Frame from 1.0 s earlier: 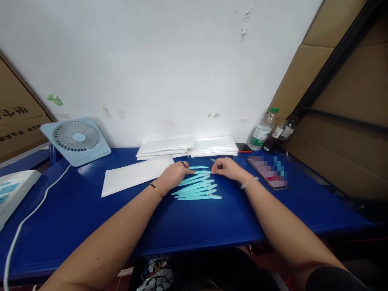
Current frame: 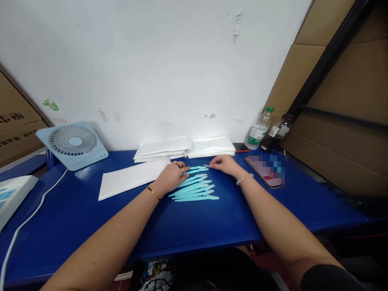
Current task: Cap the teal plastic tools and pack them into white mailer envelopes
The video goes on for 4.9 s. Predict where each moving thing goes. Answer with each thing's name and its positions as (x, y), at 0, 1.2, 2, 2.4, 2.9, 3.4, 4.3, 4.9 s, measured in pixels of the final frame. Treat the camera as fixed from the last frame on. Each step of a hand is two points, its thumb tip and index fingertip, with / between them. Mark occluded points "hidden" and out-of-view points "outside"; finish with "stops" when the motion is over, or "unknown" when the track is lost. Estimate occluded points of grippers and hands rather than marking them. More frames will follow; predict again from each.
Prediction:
white bubble mailer envelope: (133, 178) (133, 178) (133, 178) (133, 178) (133, 178) (133, 178) (139, 154) (190, 219)
bunch of teal plastic tools: (194, 187) (194, 187) (196, 187) (194, 186) (209, 181) (220, 178) (234, 134) (219, 142)
left hand: (189, 175)/(190, 169) (192, 177)/(194, 173) (191, 194)/(191, 189) (191, 191)/(191, 185) unknown
right hand: (209, 167)/(209, 167) (207, 168)/(205, 169) (203, 192)/(198, 187) (202, 188)/(196, 184) (202, 186)/(193, 173) (213, 175)/(213, 184) (227, 123)/(224, 138) (210, 132)/(207, 148)

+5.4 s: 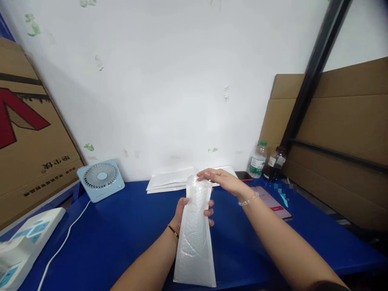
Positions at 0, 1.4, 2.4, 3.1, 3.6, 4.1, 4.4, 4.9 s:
white bubble mailer envelope: (196, 233) (174, 176) stops
white bubble mailer envelope: (226, 171) (216, 175) (209, 181) (208, 199) (191, 196) (167, 186) (144, 198) (138, 211)
bunch of teal plastic tools: hidden hidden hidden hidden (215, 210) (205, 208) (202, 212) (207, 216)
left hand: (189, 199)/(210, 192) (160, 185)/(167, 183) (215, 219)/(195, 178) (195, 202)/(193, 193) (186, 172)/(181, 175) (162, 186)/(163, 176) (127, 211)/(143, 188) (206, 221)/(202, 208)
right hand: (206, 174)/(199, 180) (201, 164)/(202, 165) (220, 167)/(221, 163) (221, 195)/(224, 186) (220, 190)/(217, 191) (213, 220)/(206, 199) (210, 224)/(202, 203) (210, 214)/(207, 200)

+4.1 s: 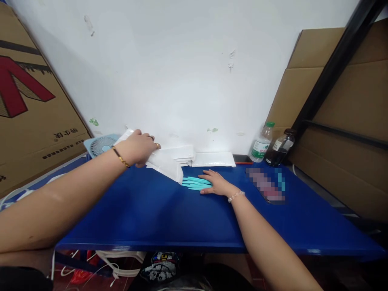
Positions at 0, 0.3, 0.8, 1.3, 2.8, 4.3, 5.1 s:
white bubble mailer envelope: (159, 160) (139, 170) (134, 180) stops
left hand: (153, 159)/(156, 151) (122, 178)/(139, 161) (192, 194)/(191, 183) (185, 182)/(186, 183) (191, 176)/(189, 173) (189, 181)/(188, 179) (192, 183)/(190, 178)
right hand: (201, 194)/(198, 176) (197, 197)/(193, 179) (198, 189)/(199, 177) (210, 178)/(208, 178) (213, 174)/(214, 175) (214, 182)/(217, 180) (215, 194)/(217, 190)

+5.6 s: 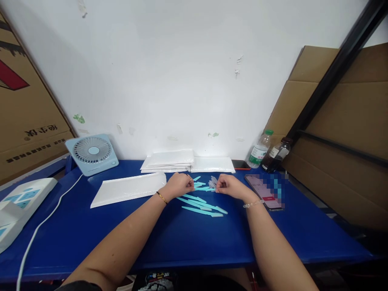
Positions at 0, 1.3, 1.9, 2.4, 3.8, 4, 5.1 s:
teal plastic tool: (202, 212) (202, 212) (202, 212) (202, 212) (198, 198) (196, 198) (192, 203)
teal plastic tool: hidden (191, 212) (191, 211) (198, 193) hidden hidden (194, 195)
left hand: (194, 190)/(191, 190) (201, 197)/(197, 198) (195, 193)/(191, 192) (190, 195)/(189, 195) (190, 201)/(190, 205) (191, 201)/(190, 205) (188, 198)/(186, 200)
right hand: (216, 190)/(219, 190) (217, 201)/(217, 200) (210, 211)/(209, 204) (215, 195)/(215, 195) (215, 203)/(218, 203) (214, 203)/(215, 203) (216, 196)/(213, 196)

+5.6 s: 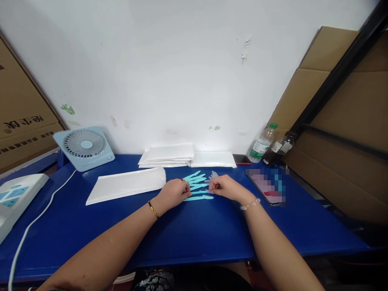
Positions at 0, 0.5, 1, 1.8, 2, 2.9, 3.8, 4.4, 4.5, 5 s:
teal plastic tool: (197, 192) (194, 201) stops
left hand: (190, 194)/(187, 196) (191, 190)/(187, 189) (188, 192)/(185, 195) (191, 188)/(192, 185) (190, 186)/(192, 184) (192, 189)/(193, 184) (185, 182)/(183, 185) stops
right hand: (213, 191)/(210, 193) (220, 186)/(217, 185) (217, 189)/(215, 191) (219, 183)/(217, 183) (218, 185)/(215, 185) (208, 185)/(207, 182) (209, 177)/(211, 175) (210, 173)/(211, 176) (210, 172)/(211, 175) (208, 179)/(209, 176)

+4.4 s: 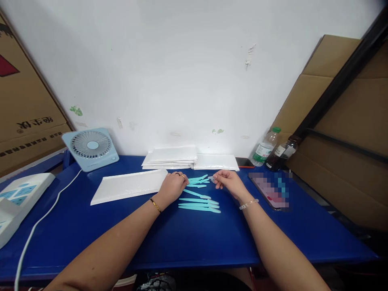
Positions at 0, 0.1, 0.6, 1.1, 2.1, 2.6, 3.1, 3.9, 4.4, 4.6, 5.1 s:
right hand: (214, 175)/(215, 179) (214, 175)/(215, 178) (212, 182)/(213, 179) (210, 184)/(210, 182) (221, 178)/(220, 178) (217, 187)/(216, 186) (218, 189)/(215, 188) (209, 184)/(210, 186) (209, 182)/(210, 186) (207, 184)/(207, 188) (221, 178)/(214, 175)

